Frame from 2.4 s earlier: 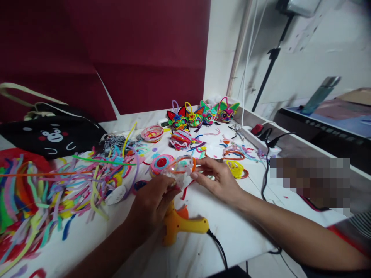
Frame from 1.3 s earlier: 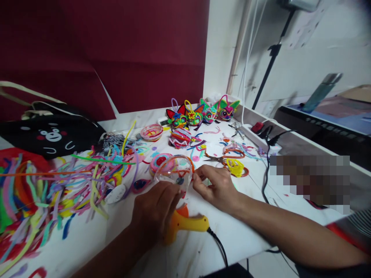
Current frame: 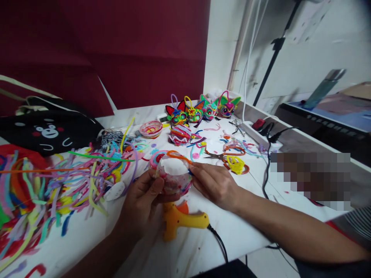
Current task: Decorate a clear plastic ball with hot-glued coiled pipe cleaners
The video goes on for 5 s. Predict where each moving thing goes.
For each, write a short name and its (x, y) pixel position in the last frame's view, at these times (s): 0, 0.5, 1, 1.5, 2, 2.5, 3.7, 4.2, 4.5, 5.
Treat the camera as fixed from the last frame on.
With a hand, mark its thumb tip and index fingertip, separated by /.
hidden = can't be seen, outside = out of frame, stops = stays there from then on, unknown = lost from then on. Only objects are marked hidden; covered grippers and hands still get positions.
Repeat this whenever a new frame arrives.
clear plastic ball with orange pipe cleaner trim: (174, 175) (174, 177) (173, 177) (172, 172) (173, 189) (172, 198) (191, 153) (183, 162) (180, 164) (177, 167)
dome covered in pink, blue and yellow coiled pipe cleaners: (157, 158) (157, 158) (157, 158) (157, 158) (157, 158) (157, 158) (158, 152) (157, 160) (156, 165) (154, 166)
small blue-handled tool: (191, 172) (192, 172) (194, 170) (192, 175) (193, 200) (193, 209) (213, 152) (208, 163) (206, 167) (201, 168)
clear plastic shell piece with blue and pink coil: hidden hidden hidden hidden hidden hidden (191, 168) (185, 179) (184, 183) (183, 180)
left hand: (169, 179)/(165, 181) (168, 178)/(166, 178) (165, 178)/(163, 179) (162, 175)/(161, 178) (158, 182)/(160, 189) (158, 184)/(160, 190) (166, 162)/(159, 142) (159, 161)/(164, 148) (158, 166)/(166, 153) (156, 166)/(165, 151)
right hand: (194, 180)/(186, 170) (199, 175)/(190, 174) (199, 171)/(193, 172) (187, 179)/(189, 176) (192, 203)/(196, 216) (192, 213)/(198, 229) (207, 155)/(212, 172) (200, 164)/(207, 184) (198, 168)/(204, 187) (195, 171)/(198, 171)

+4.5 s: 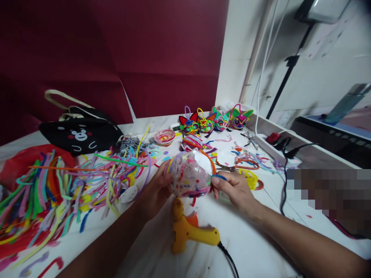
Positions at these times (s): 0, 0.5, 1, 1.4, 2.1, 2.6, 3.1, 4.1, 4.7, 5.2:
clear plastic ball with orange pipe cleaner trim: (193, 173) (190, 175) (190, 177) (193, 174) (195, 176) (195, 175) (197, 175) (193, 174) (171, 168) (171, 168)
small blue-handled tool: (219, 178) (214, 178) (214, 174) (215, 171) (217, 173) (218, 174) (219, 175) (215, 176) hidden hidden
clear plastic shell piece with blue and pink coil: (197, 192) (196, 189) (194, 185) (201, 178) (202, 172) (203, 170) (206, 175) (198, 179) (162, 181) (161, 182)
left hand: (173, 173)/(180, 161) (171, 173)/(179, 159) (170, 170)/(185, 174) (172, 175)/(184, 166) (175, 177)/(188, 170) (182, 184)/(180, 157) (183, 187)/(178, 155) (183, 182)/(174, 158) (179, 178)/(160, 158) (179, 179)/(161, 155)
right hand: (212, 178)/(216, 199) (208, 181)/(210, 181) (204, 192)/(203, 164) (204, 188)/(205, 160) (201, 196)/(205, 159) (201, 195)/(205, 160) (201, 198)/(207, 159) (194, 196)/(202, 160) (178, 190)/(177, 166) (184, 182)/(188, 190)

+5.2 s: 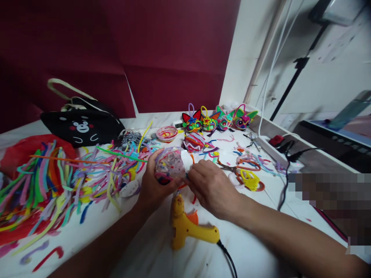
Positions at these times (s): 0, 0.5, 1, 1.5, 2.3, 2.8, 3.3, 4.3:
clear plastic ball with orange pipe cleaner trim: (173, 165) (176, 169) (171, 162) (165, 157) (164, 162) (175, 177) (174, 176) (176, 171)
small blue-handled tool: hidden (189, 179) (194, 163) (196, 168) hidden hidden hidden hidden
small purple-handled tool: hidden hidden hidden hidden (216, 159) (205, 158) (203, 164) (198, 164)
clear plastic shell piece with blue and pink coil: (163, 178) (163, 179) hidden hidden hidden hidden hidden (157, 173)
left hand: (182, 176)/(164, 151) (180, 180)/(170, 154) (162, 162)/(167, 151) (146, 155)/(163, 149) (147, 157)/(165, 152) (158, 172)/(169, 166) (161, 183)/(169, 156) (171, 178)/(171, 153)
right hand: (187, 180)/(191, 187) (190, 182)/(196, 194) (194, 162)/(194, 176) (191, 174)/(191, 166) (207, 149)/(209, 154) (192, 165)/(196, 162) (190, 175)/(195, 172) (187, 175)/(200, 173)

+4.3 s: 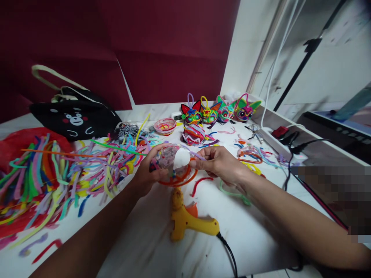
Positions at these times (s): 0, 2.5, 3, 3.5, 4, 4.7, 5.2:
clear plastic shell piece with blue and pink coil: (154, 166) (168, 154) (154, 164) (155, 170) (155, 170) (167, 173) hidden
left hand: (169, 171)/(168, 146) (160, 151)/(164, 150) (157, 149)/(163, 148) (161, 153)/(166, 153) (161, 153)/(165, 153) (168, 160)/(167, 159) (168, 166)/(169, 160)
right hand: (186, 168)/(200, 166) (195, 151)/(205, 159) (187, 158)/(196, 155) (187, 164)/(191, 165) (185, 167)/(189, 164) (191, 167)/(193, 166) (191, 159)/(196, 159)

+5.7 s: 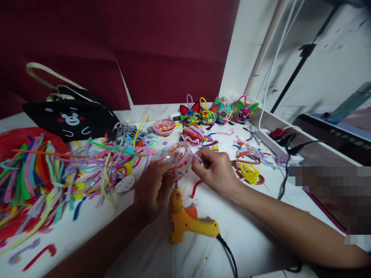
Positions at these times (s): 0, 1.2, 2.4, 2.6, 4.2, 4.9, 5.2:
clear plastic ball with orange pipe cleaner trim: (177, 160) (175, 161) (175, 167) (175, 167) (174, 163) stops
small purple-handled tool: (198, 158) (196, 154) (190, 165) (193, 161) (269, 148) hidden hidden
left hand: (175, 175)/(178, 168) (164, 157)/(165, 155) (166, 155)/(167, 157) (165, 155)/(166, 155) (161, 155)/(165, 148) unknown
right hand: (194, 162)/(196, 167) (186, 159)/(195, 167) (193, 167)/(193, 169) (195, 163)/(195, 164) (262, 135)/(262, 139) (268, 131)/(275, 133) (249, 140)/(250, 134)

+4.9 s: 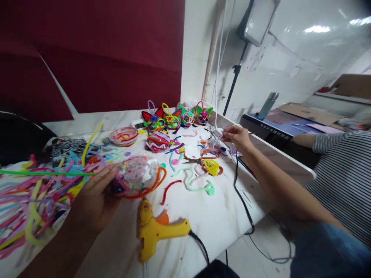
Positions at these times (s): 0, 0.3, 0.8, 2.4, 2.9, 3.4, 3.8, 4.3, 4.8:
clear plastic ball with orange pipe cleaner trim: (138, 176) (138, 176) (139, 173) (147, 168) (150, 170) (145, 173) (153, 163) (158, 154) (165, 160)
clear plastic shell piece with blue and pink coil: (118, 187) (118, 186) (122, 181) (114, 171) (118, 177) (110, 184) (124, 180) (127, 175) (131, 170)
right hand: (219, 132)/(225, 132) (206, 140)/(207, 135) (139, 189)/(140, 156) (147, 176)/(153, 152) (145, 180)/(150, 153) (143, 185)/(148, 156) (146, 172)/(155, 148) (159, 150)/(166, 137) (155, 164)/(154, 152)

